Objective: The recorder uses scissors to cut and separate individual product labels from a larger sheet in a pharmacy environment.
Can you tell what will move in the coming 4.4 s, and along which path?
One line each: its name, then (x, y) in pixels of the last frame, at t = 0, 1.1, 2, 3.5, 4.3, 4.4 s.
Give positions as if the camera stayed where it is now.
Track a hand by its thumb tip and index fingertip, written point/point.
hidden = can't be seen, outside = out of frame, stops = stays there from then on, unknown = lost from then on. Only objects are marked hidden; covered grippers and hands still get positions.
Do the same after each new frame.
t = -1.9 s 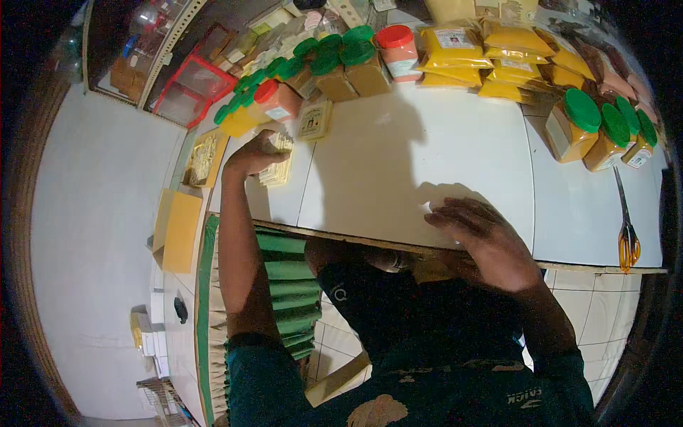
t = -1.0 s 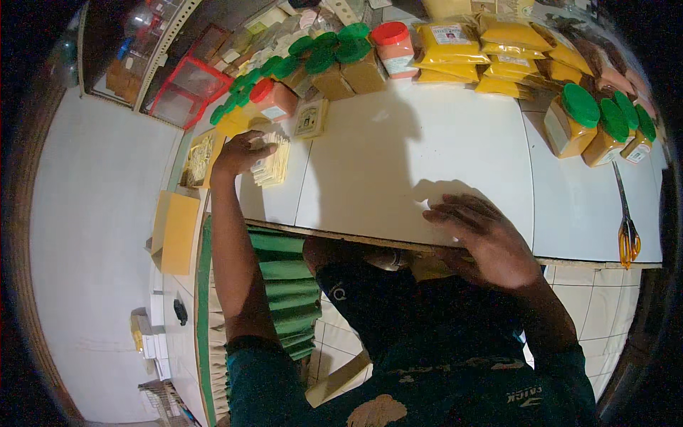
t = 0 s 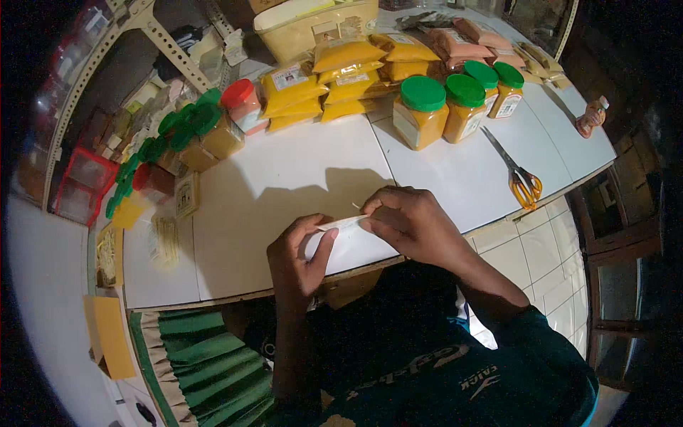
white product label with green print: (343, 223) (306, 209) (274, 186) (300, 191) stops
orange-handled scissors: (513, 169) (547, 188) (371, 226) (374, 208) (374, 202) (374, 201)
left hand: (333, 230)/(324, 222) (307, 227)/(297, 208) (290, 203)/(274, 189) (323, 203)/(298, 204) stops
right hand: (370, 222)/(373, 211) (550, 204)/(550, 164) (362, 300)/(355, 237) (359, 289)/(356, 224) (355, 281)/(359, 224) (355, 280)/(359, 224)

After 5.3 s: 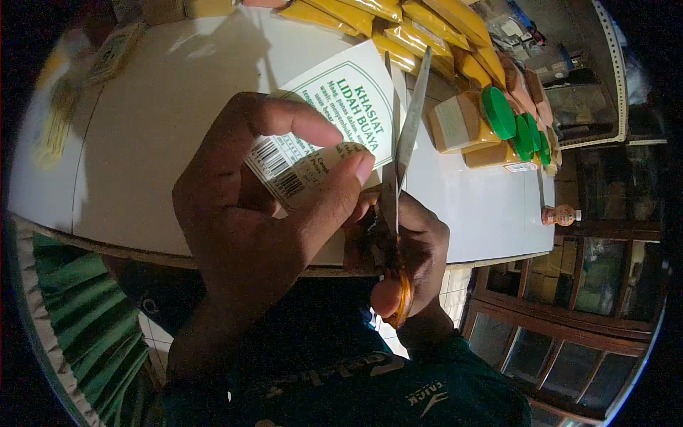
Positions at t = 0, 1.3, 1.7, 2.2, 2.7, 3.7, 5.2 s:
white product label with green print: (323, 125) (319, 122) (318, 121) (308, 120) (297, 118) (281, 120) (264, 120)
orange-handled scissors: (391, 192) (386, 189) (388, 189) (383, 191) (379, 191) (373, 193) (364, 198)
left hand: (357, 172)/(316, 143) (357, 164)/(313, 136) (358, 164)/(309, 133) (344, 163)/(303, 123) (328, 159)/(296, 117) (298, 166)/(280, 115) (275, 163)/(263, 111)
right hand: (363, 315)/(355, 217) (356, 300)/(351, 220) (352, 306)/(354, 215) (348, 306)/(354, 219) (347, 311)/(356, 215) (343, 308)/(352, 218) (341, 302)/(350, 226)

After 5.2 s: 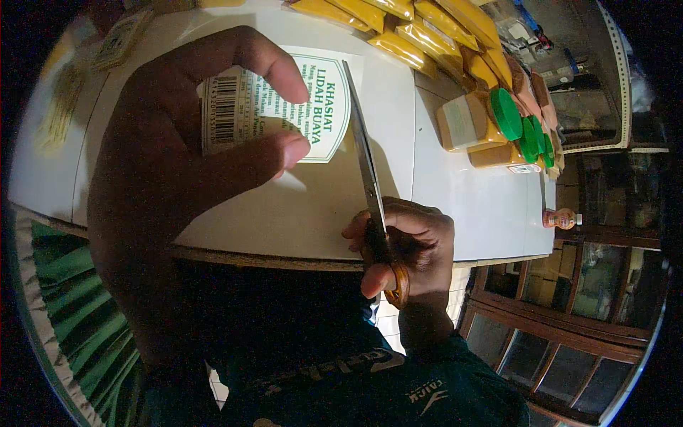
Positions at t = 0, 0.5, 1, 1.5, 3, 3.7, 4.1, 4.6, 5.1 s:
white product label with green print: (277, 108) (280, 115) (291, 141) (282, 131) (360, 91) stops
orange-handled scissors: (374, 192) (379, 193) (380, 193) (432, 192) (401, 198) (402, 197) (401, 198) (399, 194) (399, 191)
left hand: (287, 152)/(276, 99) (297, 170)/(291, 110) (291, 195)/(288, 139) (306, 181)/(291, 123) (362, 146)/(357, 66) (373, 145)/(364, 65) (371, 143)/(362, 62) (374, 143)/(360, 60) (376, 139)/(359, 60)
right hand: (347, 298)/(358, 221) (365, 300)/(360, 230) (346, 300)/(356, 217) (398, 271)/(374, 209) (403, 312)/(361, 224) (420, 309)/(360, 221) (380, 300)/(365, 228) (371, 296)/(362, 228) (359, 292)/(364, 229)

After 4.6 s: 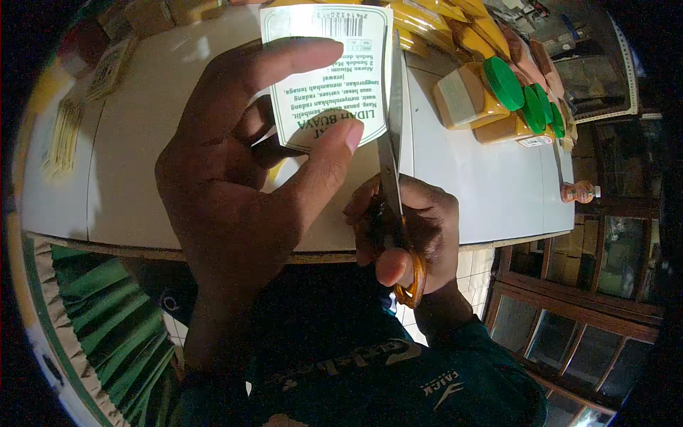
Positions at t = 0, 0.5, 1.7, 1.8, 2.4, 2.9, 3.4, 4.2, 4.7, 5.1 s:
white product label with green print: (327, 77) (327, 77) (327, 76) (326, 77) (342, 110) (314, 96) (298, 72) (330, 122) (324, 108) (333, 110)
orange-handled scissors: (390, 178) (390, 175) (388, 171) (387, 170) (394, 173) (421, 177) (388, 185) (398, 184) stops
left hand: (349, 129)/(321, 51) (350, 125)/(321, 51) (348, 126)/(322, 52) (348, 125)/(322, 52) (357, 156)/(331, 83) (326, 132)/(306, 78) (289, 108)/(261, 90) (348, 153)/(307, 132) (341, 143)/(314, 124) (355, 147)/(310, 131)
right hand: (364, 284)/(360, 216) (354, 280)/(362, 217) (364, 288)/(364, 210) (361, 287)/(364, 210) (342, 262)/(368, 210) (427, 254)/(378, 197) (402, 315)/(354, 214) (401, 320)/(358, 207) (420, 326)/(356, 208) (423, 324)/(358, 211)

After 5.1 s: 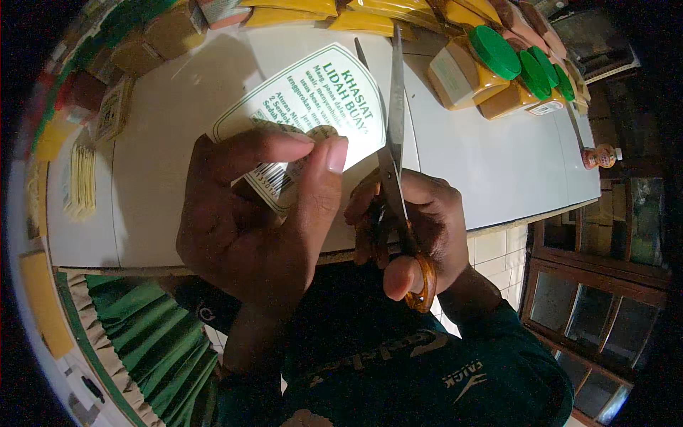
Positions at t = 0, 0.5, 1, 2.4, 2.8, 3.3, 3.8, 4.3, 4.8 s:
white product label with green print: (304, 122) (310, 125) (309, 124) (296, 123) (300, 122) (305, 122) (300, 123) (293, 122) (285, 121)
left hand: (332, 152)/(286, 145) (343, 154)/(296, 152) (345, 152)/(295, 150) (322, 149)/(275, 142) (331, 148)/(280, 138) (334, 147)/(286, 139) (330, 149)/(281, 141) (324, 146)/(276, 134) (310, 143)/(273, 124)
right hand: (417, 320)/(360, 209) (367, 298)/(367, 218) (408, 306)/(365, 207) (378, 309)/(365, 219) (392, 305)/(367, 217) (402, 305)/(367, 214) (397, 308)/(370, 214) (392, 308)/(369, 215) (383, 312)/(367, 216)

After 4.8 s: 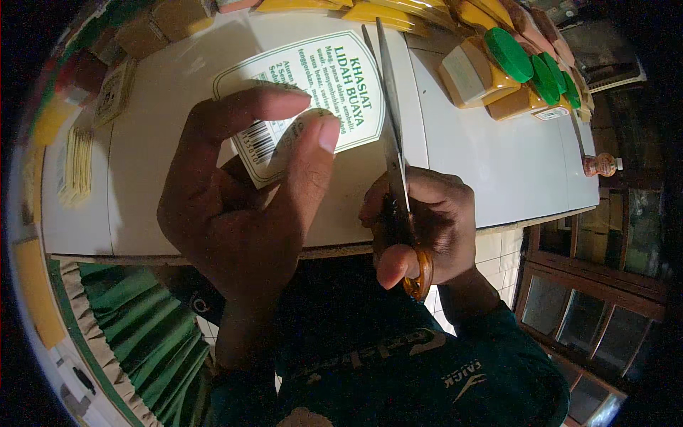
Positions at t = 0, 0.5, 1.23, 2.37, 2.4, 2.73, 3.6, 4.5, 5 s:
white product label with green print: (299, 104) (292, 101) (289, 97) (281, 97) (280, 97) (279, 96) (266, 89) (263, 94) (281, 109)
orange-handled scissors: (396, 169) (392, 169) (391, 169) (385, 167) (384, 167) (385, 167) (380, 168) (378, 174) (384, 179)
left hand: (325, 128)/(285, 106) (313, 126)/(280, 93) (302, 118)/(270, 87) (296, 114)/(267, 79) (295, 115)/(266, 80) (288, 116)/(260, 82) (268, 107)/(248, 69) (260, 116)/(250, 73) (276, 139)/(272, 92)
right hand: (395, 312)/(375, 210) (392, 308)/(376, 209) (383, 300)/(373, 212) (373, 298)/(371, 214) (372, 298)/(371, 214) (367, 299)/(372, 217) (350, 281)/(376, 221) (374, 298)/(369, 217) (392, 304)/(369, 215)

